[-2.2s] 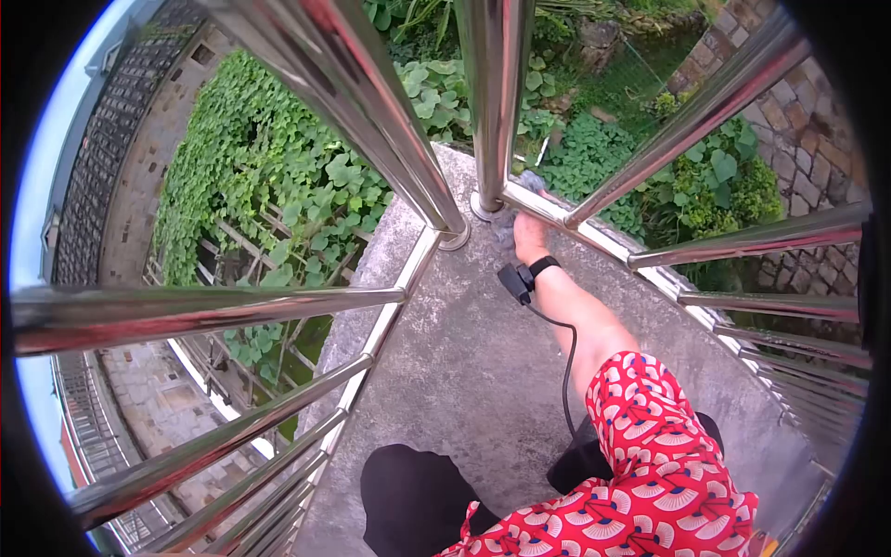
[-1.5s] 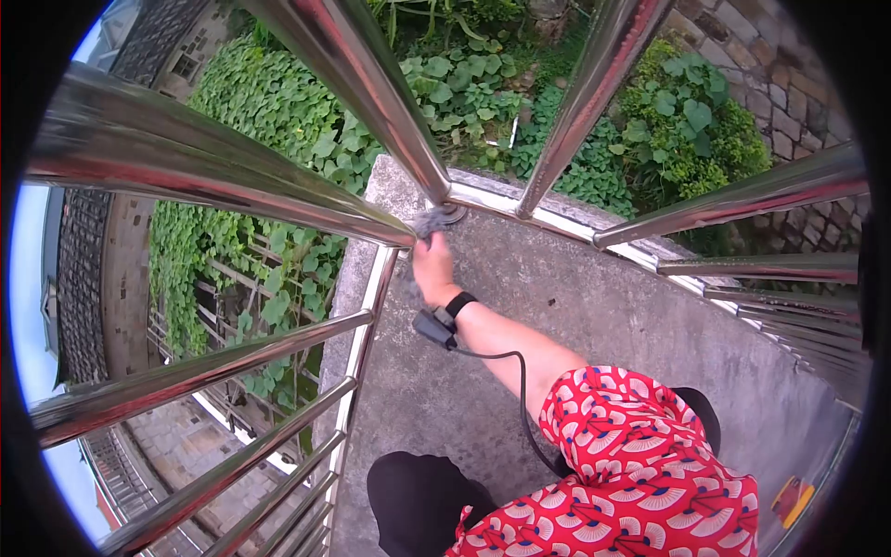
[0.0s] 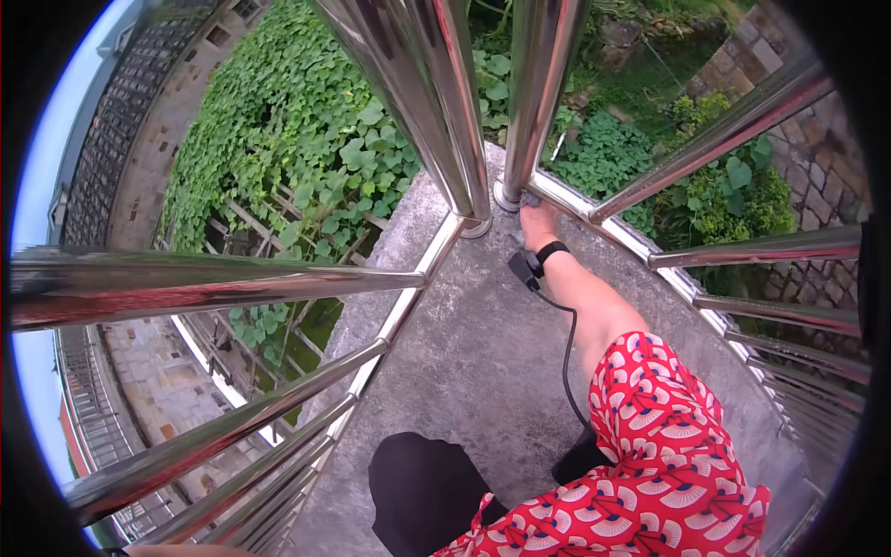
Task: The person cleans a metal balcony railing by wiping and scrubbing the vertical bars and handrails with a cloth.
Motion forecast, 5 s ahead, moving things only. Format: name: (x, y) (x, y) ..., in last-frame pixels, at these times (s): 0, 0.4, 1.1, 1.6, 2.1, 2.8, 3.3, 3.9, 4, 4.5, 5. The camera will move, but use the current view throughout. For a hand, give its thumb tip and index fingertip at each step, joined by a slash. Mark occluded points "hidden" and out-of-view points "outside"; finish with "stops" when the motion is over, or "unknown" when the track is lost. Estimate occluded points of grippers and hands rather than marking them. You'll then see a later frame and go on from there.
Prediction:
gray cleaning cloth: (526, 203) (507, 206) hidden hidden hidden (473, 149) hidden hidden hidden hidden hidden
right hand: (526, 199)/(534, 185) (507, 198)/(524, 183) unknown

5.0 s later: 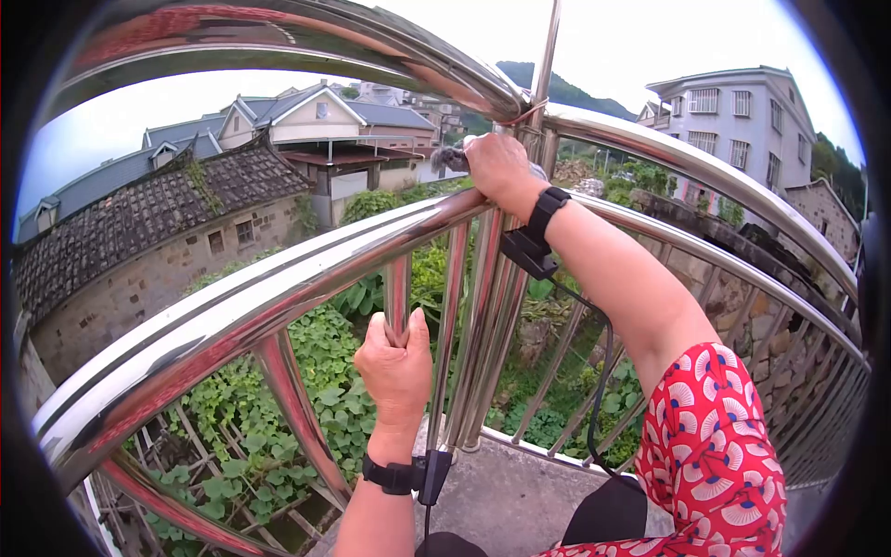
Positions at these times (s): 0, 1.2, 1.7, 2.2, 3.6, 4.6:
gray cleaning cloth: (459, 157) (499, 303) (494, 370) hidden (481, 342) (488, 403)
left hand: (416, 310)/(401, 334) (414, 306)/(397, 328) (416, 306)/(401, 329) (388, 342)/(401, 324) (380, 328)/(382, 344) (441, 307)/(445, 344)
right hand: (477, 149)/(479, 156) (483, 313)/(483, 300) (464, 385)/(463, 373) (450, 292)/(455, 292) (495, 335)/(496, 326) (496, 405)/(491, 396)

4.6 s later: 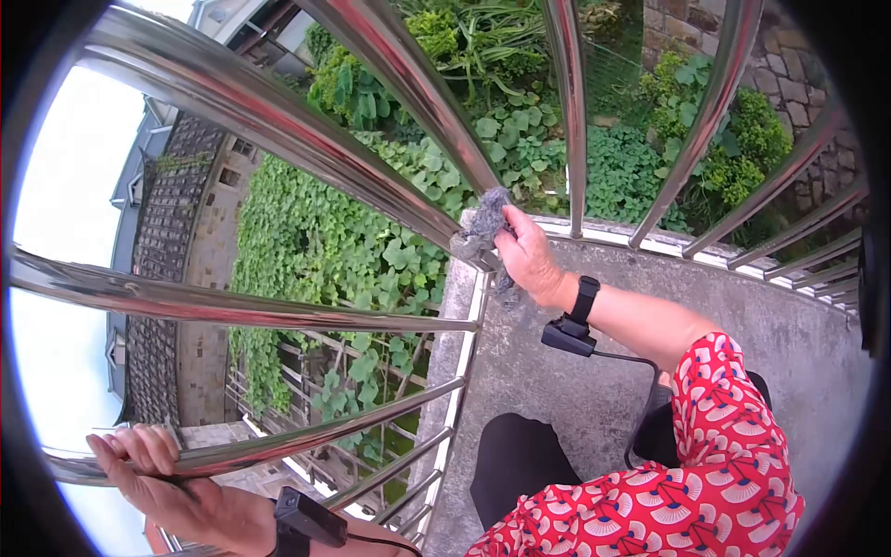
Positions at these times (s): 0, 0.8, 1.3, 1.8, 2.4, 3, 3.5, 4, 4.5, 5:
gray cleaning cloth: (486, 228) (404, 164) hidden hidden hidden (379, 331) (475, 316) (339, 379) (458, 327) (468, 348)
left hand: (87, 436)/(135, 464) (105, 420)/(129, 442) (110, 414)/(131, 432) (110, 418)/(134, 426) (161, 540)/(152, 521) (147, 539)/(171, 548) (140, 547)/(169, 548) (212, 548)/(223, 530) (282, 510)/(278, 503) (279, 505)/(299, 503)
right hand: (501, 227)/(486, 211) (410, 163)/(401, 139) unknown

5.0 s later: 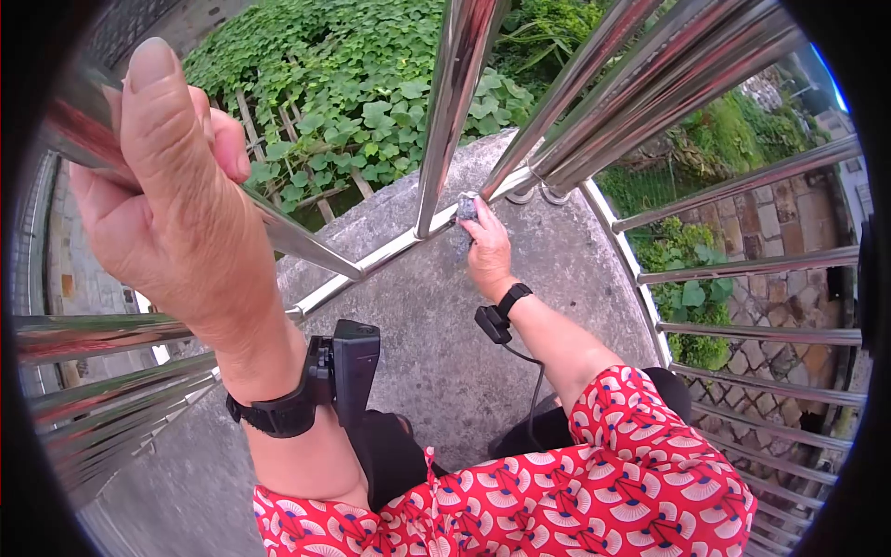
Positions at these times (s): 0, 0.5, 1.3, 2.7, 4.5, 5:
gray cleaning cloth: (468, 213) (497, 246) (460, 200) (528, 167) hidden hidden
left hand: (167, 41)/(190, 111) (162, 52)/(183, 106) (168, 54)/(190, 113) (167, 68)/(174, 92) (220, 67)/(210, 128) (232, 74)/(219, 116)
right hand: (472, 229)/(462, 219) (506, 236)/(496, 222) (457, 215)/(453, 198) (522, 158)/(515, 143) unknown

